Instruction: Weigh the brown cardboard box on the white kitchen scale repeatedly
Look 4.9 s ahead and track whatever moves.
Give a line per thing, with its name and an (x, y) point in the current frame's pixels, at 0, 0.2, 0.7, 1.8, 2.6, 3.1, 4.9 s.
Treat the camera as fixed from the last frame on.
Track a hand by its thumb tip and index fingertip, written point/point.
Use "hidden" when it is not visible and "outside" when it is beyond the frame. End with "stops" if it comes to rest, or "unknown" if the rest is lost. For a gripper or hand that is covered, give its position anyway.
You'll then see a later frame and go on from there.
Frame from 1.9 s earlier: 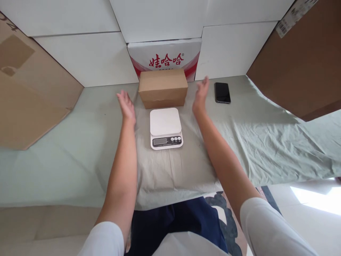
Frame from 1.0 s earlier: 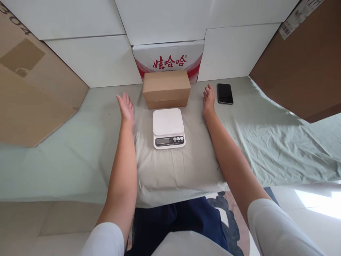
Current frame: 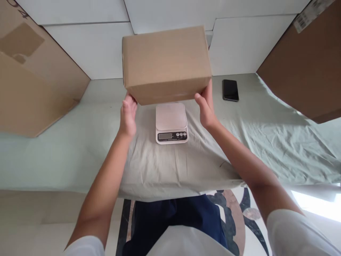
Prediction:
small brown cardboard box: (167, 65) (172, 94) (173, 101) (172, 101) (172, 101) (172, 101) (171, 79)
left hand: (123, 102)/(138, 85) (131, 129)/(144, 109) (135, 130)/(146, 112) (125, 127)/(133, 107) (109, 126)/(119, 106) (110, 125)/(121, 105) (139, 84)/(152, 82)
right hand: (197, 93)/(197, 68) (199, 118)/(199, 96) (197, 122)/(197, 103) (209, 117)/(211, 97) (218, 111)/(218, 98) (217, 110)/(214, 99) (187, 85)/(191, 80)

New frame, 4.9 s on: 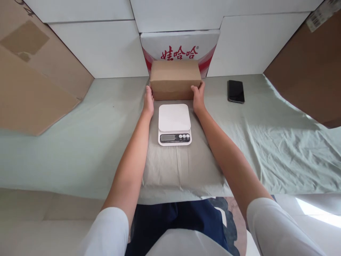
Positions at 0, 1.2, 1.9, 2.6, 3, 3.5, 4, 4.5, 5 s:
small brown cardboard box: (175, 80) (174, 81) (174, 69) (178, 100) stops
left hand: (142, 84)/(156, 82) (141, 83)/(152, 82) (137, 77)/(152, 74) (137, 129)/(151, 111) (137, 128)/(151, 112) (134, 128)/(145, 109) (119, 122)/(132, 106) (126, 123)/(138, 107) (126, 123)/(139, 107)
right hand: (192, 86)/(195, 80) (195, 84)/(191, 81) (197, 75)/(194, 65) (204, 120)/(202, 103) (204, 120)/(202, 104) (209, 118)/(205, 101) (219, 113)/(216, 99) (214, 115)/(209, 102) (213, 117)/(208, 104)

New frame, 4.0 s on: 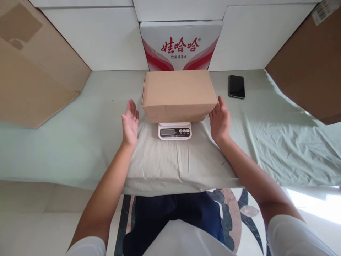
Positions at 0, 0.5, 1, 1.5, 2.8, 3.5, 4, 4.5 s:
small brown cardboard box: (179, 96) (179, 96) (179, 96) (180, 96) (175, 76) (176, 77) (175, 77) (176, 66)
left hand: (119, 115)/(132, 99) (126, 116)/(138, 100) (127, 115)/(139, 100) (131, 119)/(146, 102) (140, 80)/(156, 79) (101, 83)/(121, 72) (139, 78)/(155, 76) (137, 73)/(154, 70)
right hand: (221, 107)/(218, 93) (215, 109)/(210, 96) (214, 111)/(210, 98) (212, 112)/(205, 99) unknown

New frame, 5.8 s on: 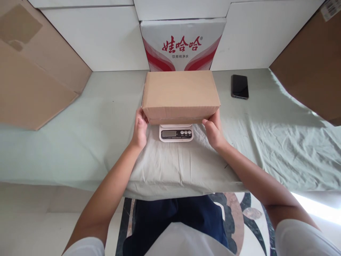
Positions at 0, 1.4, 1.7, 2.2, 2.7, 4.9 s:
small brown cardboard box: (180, 97) (180, 97) (180, 96) (180, 96) (181, 97) (177, 79)
left hand: (137, 119)/(150, 107) (135, 118)/(152, 107) (127, 114)/(139, 99) (127, 114)/(138, 99) (138, 118)/(153, 107) (140, 81)/(153, 80)
right hand: (202, 121)/(206, 98) (212, 116)/(207, 98) (221, 112)/(219, 91) (214, 114)/(210, 97) (212, 116)/(205, 100) (196, 85)/(199, 78)

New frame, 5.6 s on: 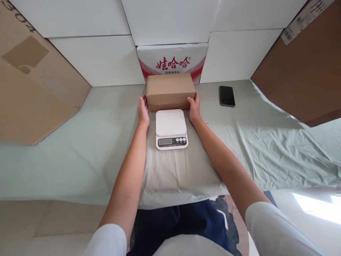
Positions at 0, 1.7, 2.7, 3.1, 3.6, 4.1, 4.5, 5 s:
small brown cardboard box: (170, 92) (170, 91) (173, 110) stops
right hand: (189, 96)/(190, 91) (185, 96)/(188, 85) (193, 126)/(196, 106) (194, 125)/(198, 105) (205, 119)/(211, 103) (202, 122)/(206, 105) (198, 125)/(199, 107) (200, 124)/(203, 106)

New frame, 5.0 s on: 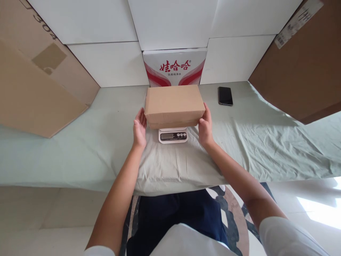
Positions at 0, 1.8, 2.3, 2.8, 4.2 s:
small brown cardboard box: (174, 107) (172, 91) (172, 91) (172, 92) (175, 105)
left hand: (134, 119)/(144, 108) (124, 96)/(130, 92) (107, 101)/(131, 90) (139, 94)/(153, 92) (142, 125)/(152, 112)

